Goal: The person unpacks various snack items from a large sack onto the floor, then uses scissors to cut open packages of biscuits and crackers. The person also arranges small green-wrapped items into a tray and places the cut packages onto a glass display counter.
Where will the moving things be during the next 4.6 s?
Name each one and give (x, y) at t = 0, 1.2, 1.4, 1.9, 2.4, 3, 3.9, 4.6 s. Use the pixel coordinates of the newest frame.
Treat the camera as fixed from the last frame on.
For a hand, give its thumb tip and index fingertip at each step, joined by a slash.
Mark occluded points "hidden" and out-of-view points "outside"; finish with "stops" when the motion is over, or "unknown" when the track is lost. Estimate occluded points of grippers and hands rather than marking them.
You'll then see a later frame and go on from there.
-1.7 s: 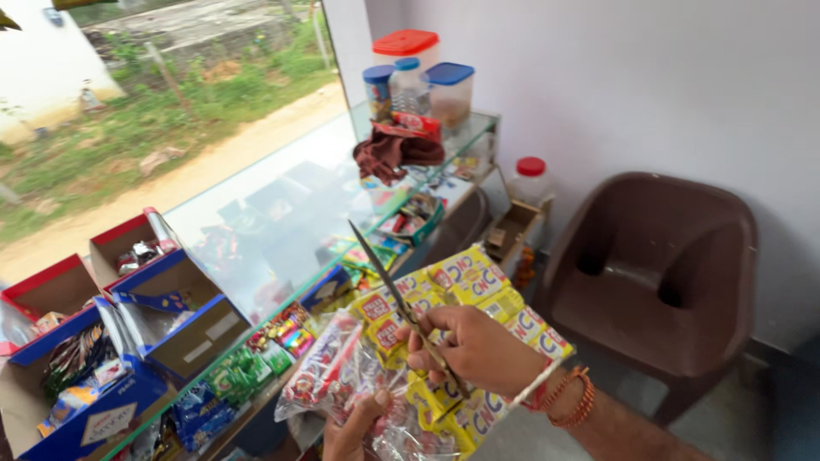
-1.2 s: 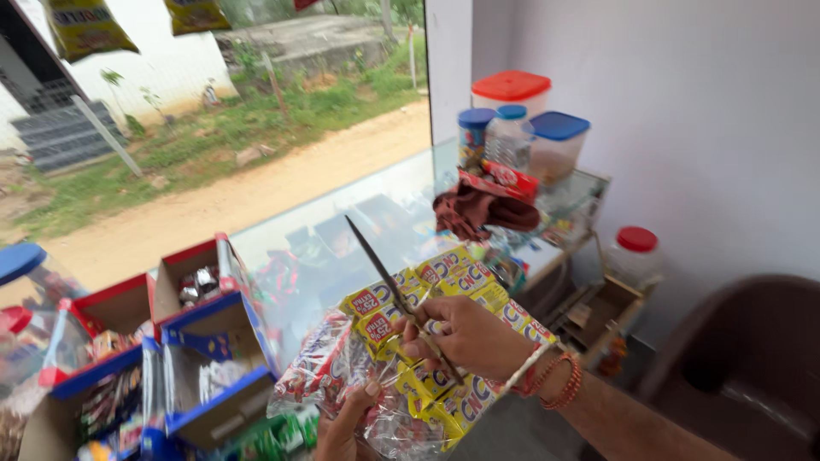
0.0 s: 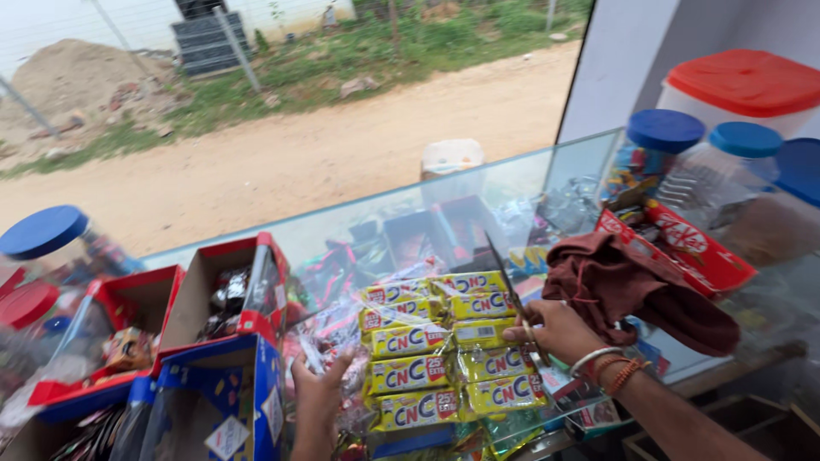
brass-handled scissors: (516, 305) (512, 299) (478, 250) (474, 252) (437, 271) (420, 281) (431, 298) (511, 333)
yellow CNC biscuit multipack: (448, 352) (464, 385) (430, 332) (422, 310) (403, 287) (399, 278) (390, 260) (390, 260)
red and clear biscuit multipack: (346, 327) (378, 329) stops
left hand: (350, 353)/(318, 345) (374, 458)/(371, 429) (349, 389)/(349, 386) (382, 395)/(314, 362) (357, 351)/(313, 313) (366, 354)/(324, 313) (367, 369)/(344, 341) (394, 386)/(388, 366)
right hand: (508, 335)/(520, 333) (504, 332)/(513, 325) (475, 287)/(483, 280) (470, 294)/(485, 277) (441, 322)/(453, 288) (438, 321)/(446, 289) (424, 330)/(446, 319) (513, 361)/(528, 354)

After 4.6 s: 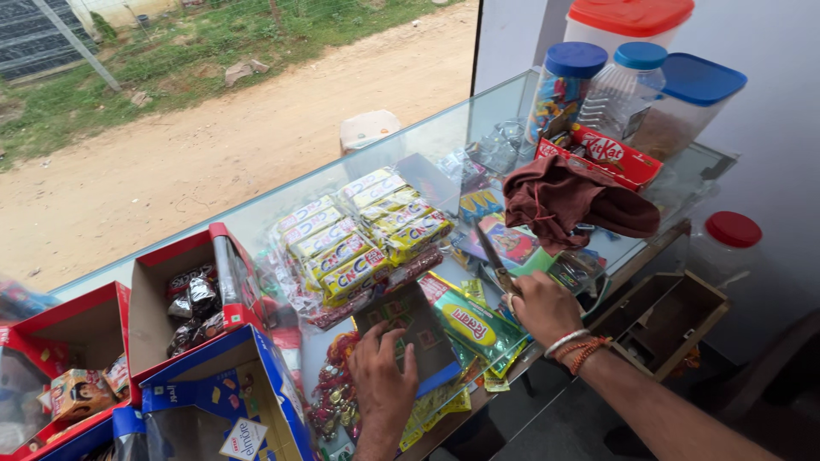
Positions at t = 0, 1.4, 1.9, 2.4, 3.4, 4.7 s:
brass-handled scissors: (501, 274) (503, 277) (596, 387) outside outside outside
left hand: (410, 349)/(398, 332) (425, 348)/(412, 336) (431, 340)/(417, 328) unknown
right hand: (509, 298)/(519, 289) (512, 296)/(520, 283) (601, 425)/(614, 425) outside outside outside

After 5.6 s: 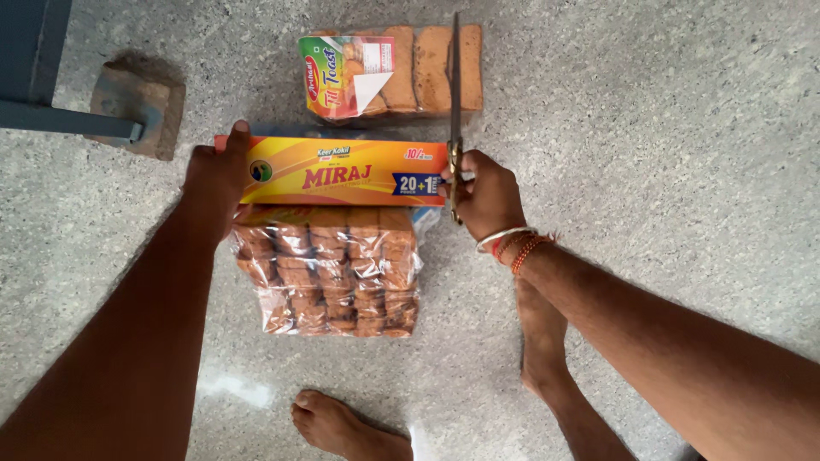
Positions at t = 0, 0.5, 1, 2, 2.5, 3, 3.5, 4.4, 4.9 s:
brass-handled scissors: (455, 141) (460, 138) (469, 137) (455, 165) (474, 166) (440, 197) (496, 121) (424, 279) (552, 185)
clear packet of toast rusks: (327, 246) (327, 246) (327, 246) (327, 246) (327, 246) (312, 234) (323, 140) (332, 118) (332, 118)
clear packet of toast rusks: (337, 311) (337, 311) (337, 311) (337, 311) (337, 311) (337, 311) (337, 311) (331, 294) (337, 166)
left hand: (243, 129)/(257, 153) (244, 120)/(249, 143) (243, 123)/(262, 142) (236, 158)/(272, 173) (244, 207)/(246, 221) (232, 240)/(257, 251) (267, 191)/(260, 154) (249, 296)/(264, 296) (249, 230)/(231, 173)
right hand: (441, 188)/(449, 174) (442, 187)/(450, 175) (436, 188)/(451, 173) (419, 199)/(431, 178) (444, 197)/(461, 182) (411, 219)/(428, 228) (443, 156)/(462, 138) (392, 293)/(408, 280) (471, 201)/(499, 188)

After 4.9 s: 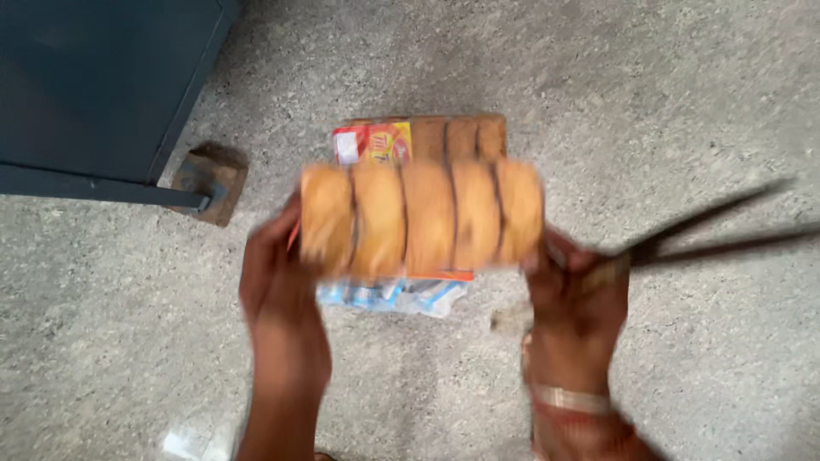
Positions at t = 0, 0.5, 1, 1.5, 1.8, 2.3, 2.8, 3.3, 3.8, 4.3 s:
brass-handled scissors: (621, 260) (581, 218) (501, 233) (505, 251) (502, 266) (491, 244) (495, 250) (504, 264) outside hidden
orange-yellow Miraj box: (416, 274) (416, 274) (378, 226) (388, 277) (401, 305) (387, 286) (395, 313) (389, 323) hidden hidden
blue and clear multipack: (391, 295) (391, 295) (382, 262) (397, 313) (403, 339) (387, 322) (398, 347) (385, 363) hidden hidden
clear packet of toast rusks: (420, 218) (421, 116) (421, 116) (421, 116) (421, 116) (421, 116) (421, 116) (421, 116) (421, 116) hidden
left hand: (309, 268)/(301, 211) (264, 199)/(246, 184) (317, 211)/(309, 213) (324, 287)/(323, 279) (344, 319)/(341, 306) (326, 298)/(341, 298) (293, 333)/(348, 330) (282, 321)/(339, 316) outside unknown
right hand: (531, 266)/(561, 256) (523, 214)/(543, 221) (464, 229)/(476, 243) (468, 261)/(476, 265) (466, 284)/(476, 291) (459, 260)/(467, 264) (465, 271)/(466, 265) (477, 281)/(475, 283) outside unknown

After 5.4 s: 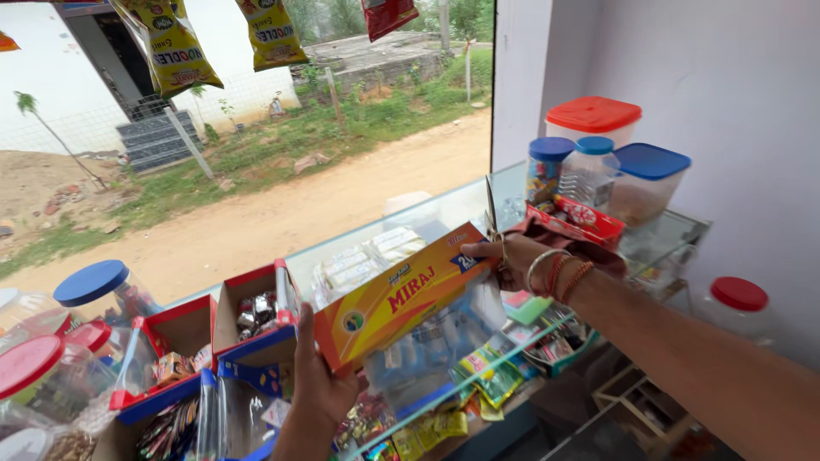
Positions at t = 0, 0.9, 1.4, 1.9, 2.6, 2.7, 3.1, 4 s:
brass-handled scissors: (495, 238) (433, 206) (454, 225) (474, 241) (483, 267) (489, 273) (515, 289) (550, 327)
orange-yellow Miraj box: (405, 295) (381, 243) (400, 251) (420, 281) (433, 309) (435, 315) (440, 326) (432, 334)
blue and clear multipack: (429, 343) (388, 269) (396, 278) (381, 252) (389, 260) stops
left hand: (305, 312)/(352, 310) (334, 245)/(339, 260) (353, 242)/(362, 260) (371, 288)/(365, 295) (432, 351)/(392, 313) (449, 339)/(417, 296) (456, 340)/(436, 304) (475, 336)/(458, 298)
right hand: (466, 250)/(474, 259) (421, 215)/(428, 224) (443, 229)/(449, 239) (462, 248)/(464, 260) (472, 278)/(478, 288) (477, 282)/(482, 293) (513, 298)/(512, 304) (569, 330)/(568, 355)

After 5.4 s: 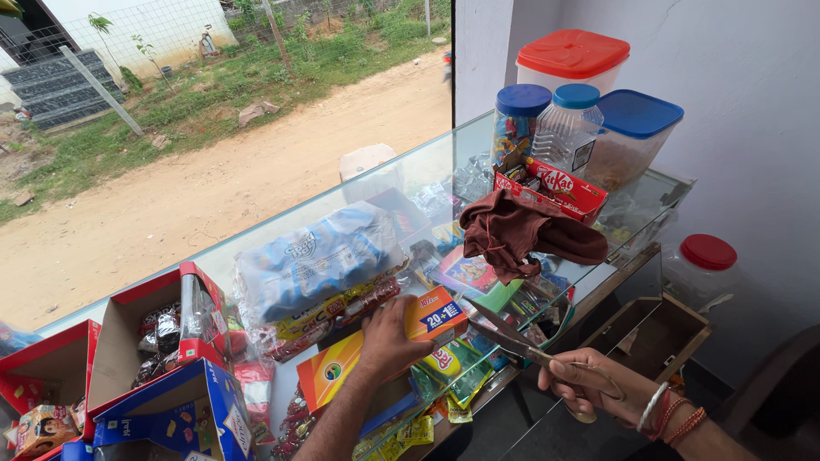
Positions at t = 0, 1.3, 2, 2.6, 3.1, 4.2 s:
brass-handled scissors: (532, 353) (502, 342) (494, 324) (492, 332) (490, 336) (481, 327)
left hand: (431, 350)/(412, 298) (431, 344)/(413, 294) (425, 332)/(410, 290) (430, 346)/(417, 296) (436, 343)/(415, 289) (461, 322)/(440, 279)
right hand: (554, 361)/(549, 390) (496, 341)/(494, 357) (508, 324)/(501, 354) (502, 342)/(495, 363) (499, 345)/(492, 364) (494, 348)/(484, 363)

